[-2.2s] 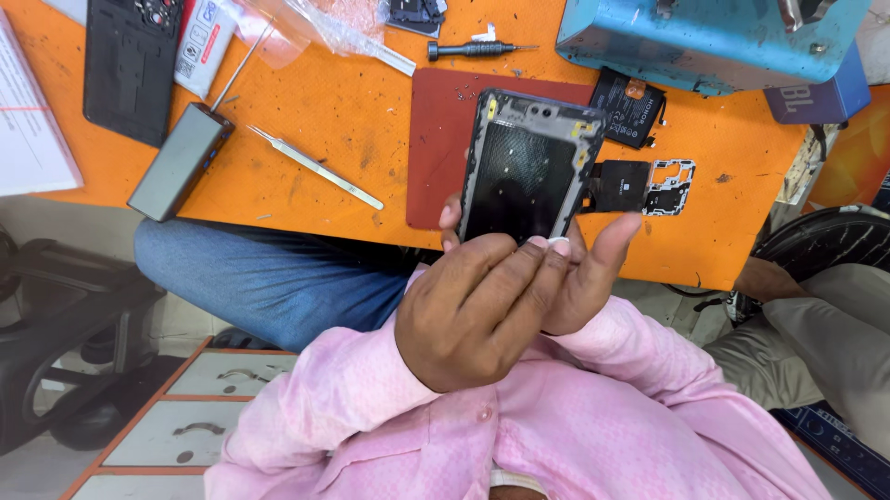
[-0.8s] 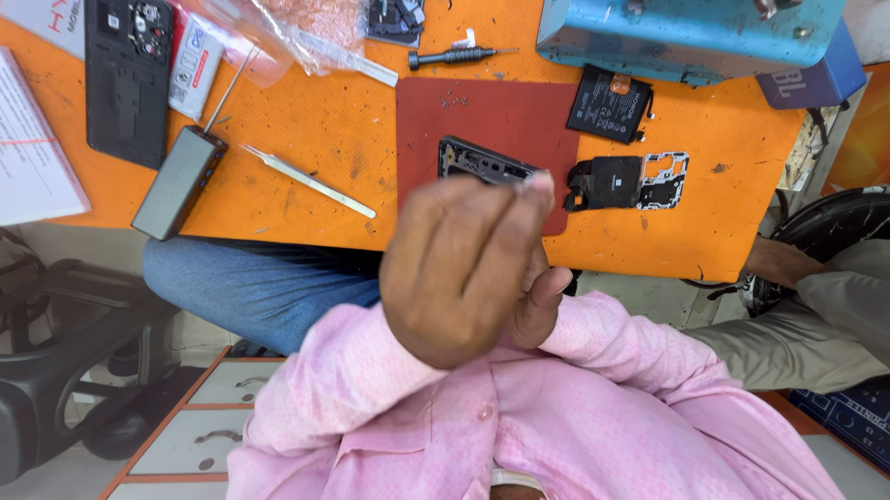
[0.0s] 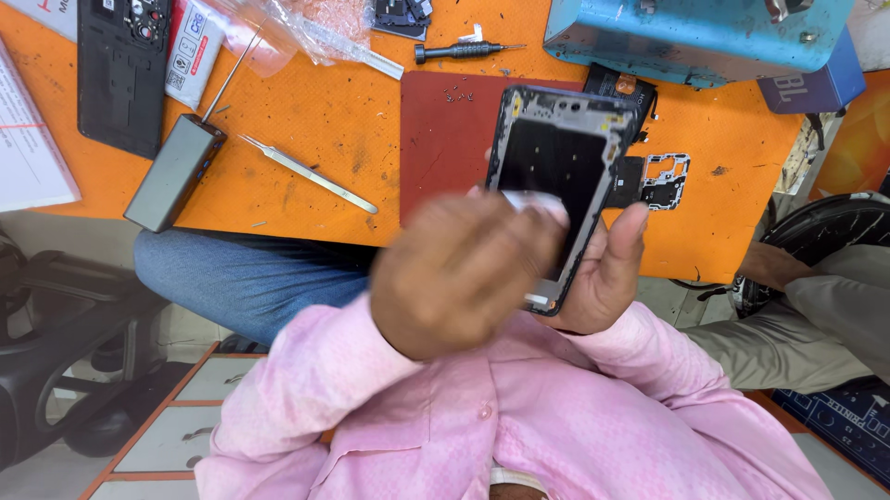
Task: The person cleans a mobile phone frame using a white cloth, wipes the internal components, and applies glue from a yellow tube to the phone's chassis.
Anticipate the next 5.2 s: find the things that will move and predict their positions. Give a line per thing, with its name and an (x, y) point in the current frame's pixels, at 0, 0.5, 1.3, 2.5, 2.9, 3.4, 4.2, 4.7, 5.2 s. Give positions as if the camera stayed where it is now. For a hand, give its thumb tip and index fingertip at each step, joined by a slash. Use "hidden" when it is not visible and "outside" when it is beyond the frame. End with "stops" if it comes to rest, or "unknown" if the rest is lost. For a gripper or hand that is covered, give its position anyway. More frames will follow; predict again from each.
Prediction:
black and grey phone frame: (556, 194) (535, 219) (607, 132) (566, 180) (565, 171) (535, 186) (531, 208) (571, 156) (499, 125)
small white cloth: (535, 206) (509, 140) (452, 272) (432, 200) (444, 216) (436, 199) (443, 137) (491, 282) (554, 147)
left hand: (523, 246)/(541, 205) (463, 173)/(492, 124) (426, 274)/(436, 237) (428, 232)/(418, 186) (442, 229)/(429, 210) (431, 211)/(413, 196) (440, 201)/(457, 154) (482, 319)/(499, 285) (549, 207)/(564, 165)
right hand: (650, 210)/(525, 167) (596, 212)/(504, 180) (651, 143)/(590, 96) (597, 210)/(519, 149) (594, 201)/(518, 141) (599, 187)/(499, 149) (600, 187)/(517, 160) (657, 157)/(548, 105) (590, 210)/(516, 186)

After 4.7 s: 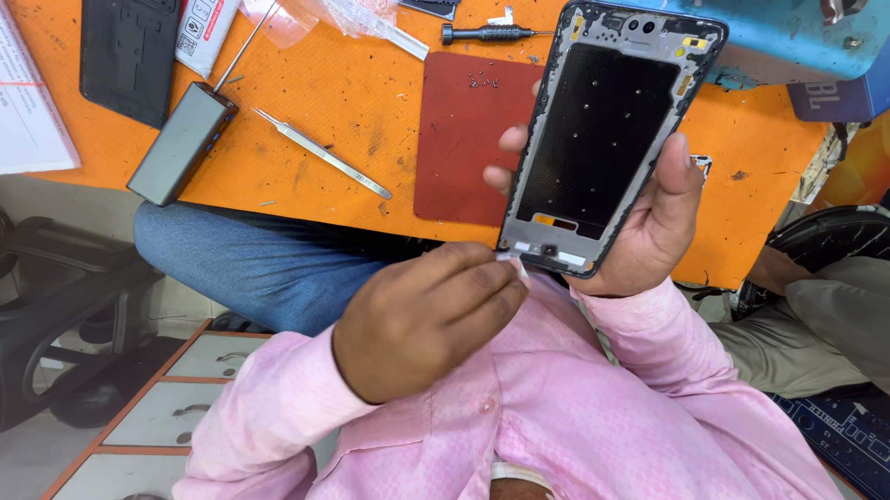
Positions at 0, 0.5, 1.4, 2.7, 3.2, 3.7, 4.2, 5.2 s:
black and grey phone frame: (601, 139) (525, 103) (613, 134) (539, 158) (505, 176) (503, 171) (501, 177) (510, 170)
small white cloth: (513, 262) (611, 116) (583, 282) hidden (469, 93) (491, 174) (492, 145) (494, 189)
left hand: (502, 300)/(522, 266) (594, 183)/(620, 136) (579, 315)/(591, 293) unknown
right hand: (693, 144)/(581, 84) (615, 197)/(536, 169) (716, 123)/(591, 80) (606, 145)/(529, 111) (562, 154)/(496, 135) (558, 164)/(482, 145) (554, 166)/(492, 144) (570, 150)/(492, 127)

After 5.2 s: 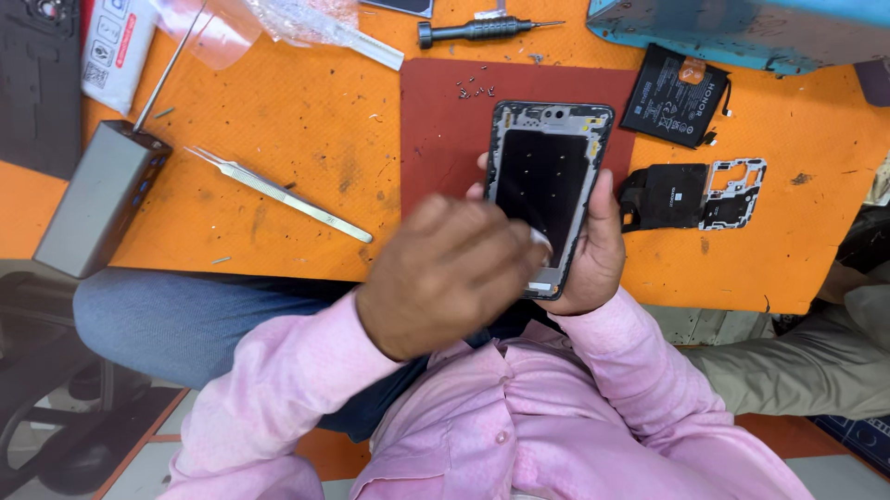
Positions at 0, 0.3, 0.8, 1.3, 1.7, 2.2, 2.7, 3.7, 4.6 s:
black and grey phone frame: (542, 197) (546, 201) (546, 205) (546, 203) (640, 190) (707, 218) (665, 222) (706, 204) (560, 212)
small white cloth: (540, 242) (541, 246) (496, 264) (500, 165) (369, 159) (285, 98) stops
left hand: (520, 259)/(540, 228) (512, 263)/(539, 231) (470, 276)/(496, 254) (480, 215)/(494, 176) (366, 214)/(383, 186) (478, 279)/(435, 166) (435, 246)/(393, 176) (500, 268)/(465, 147) (483, 256)/(484, 218)
right hand: (618, 169)/(516, 147) (620, 175)/(518, 147) (621, 176)/(514, 152) (624, 179)/(526, 154) (725, 196)/(632, 150) (799, 241)/(711, 190) (760, 235)/(664, 177) (793, 237)/(706, 175) (638, 190)/(527, 155)

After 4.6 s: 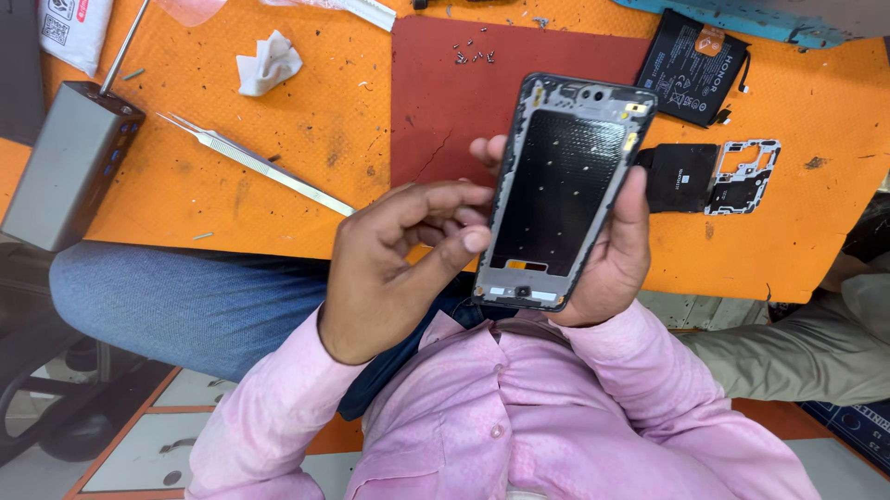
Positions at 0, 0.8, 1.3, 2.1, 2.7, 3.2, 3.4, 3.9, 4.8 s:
black and grey phone frame: (563, 192) (517, 168) (491, 151) (447, 114) (544, 170) (544, 148) (539, 153) (495, 156) (488, 147)
left hand: (481, 238)/(483, 197) (459, 219)/(459, 195) (435, 201)/(439, 177) (390, 205)/(368, 180) (480, 202)/(482, 176) (504, 259)/(470, 126) (507, 266)/(474, 117) (459, 241)/(438, 115) (454, 246)/(418, 118)
right hand: (647, 168)/(529, 130) (509, 297)/(544, 144) (543, 387)/(495, 270) (441, 313)/(457, 229) (570, 190)/(490, 132) (571, 170)/(529, 91) (561, 183)/(529, 103) (571, 236)/(551, 168) (465, 296)/(485, 230)

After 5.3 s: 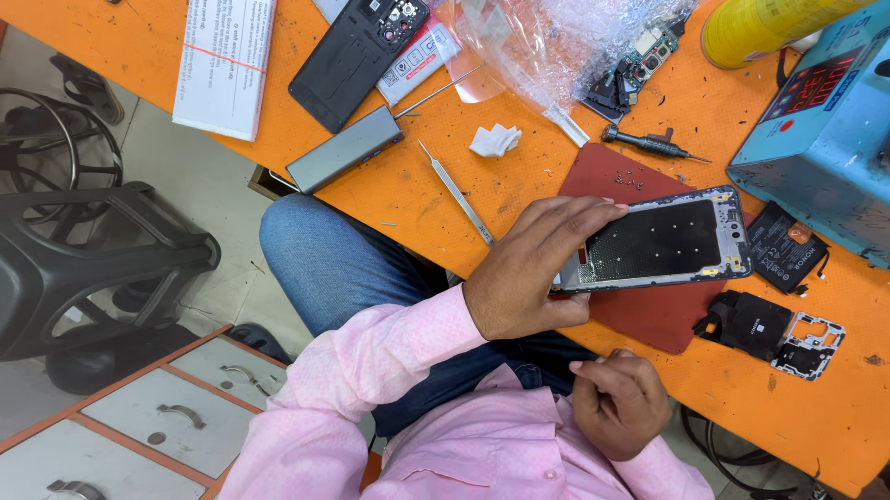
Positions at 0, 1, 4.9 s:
black and grey phone frame: (647, 242) (668, 252) (678, 273)
left hand: (581, 298)/(617, 207) (589, 302)/(640, 215) unknown
right hand: (586, 358)/(584, 361) (549, 345)/(591, 302) (687, 320)/(651, 229)

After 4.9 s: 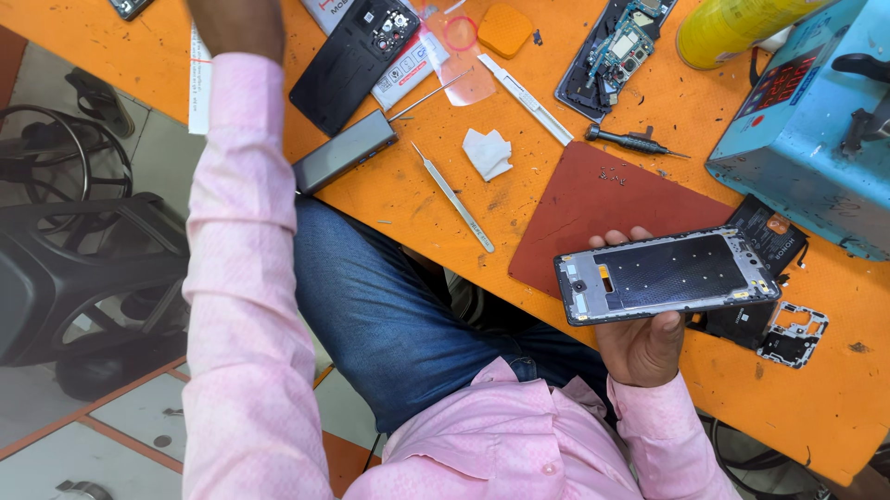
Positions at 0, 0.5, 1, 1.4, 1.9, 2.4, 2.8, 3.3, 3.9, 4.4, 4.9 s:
black and grey phone frame: (665, 275) (668, 272) (661, 277) (660, 285) (661, 279) (670, 275) (674, 275) (679, 262) (676, 267) (668, 265) (656, 260)
right hand: (673, 320)/(639, 233) (676, 316)/(642, 230) (669, 324)/(636, 235) (657, 325)/(632, 243) (658, 319)/(634, 234) (663, 305)/(639, 226) (676, 307)/(639, 227) (680, 301)/(642, 218) (679, 307)/(641, 224) (666, 303)/(639, 223) (656, 295)/(628, 221)

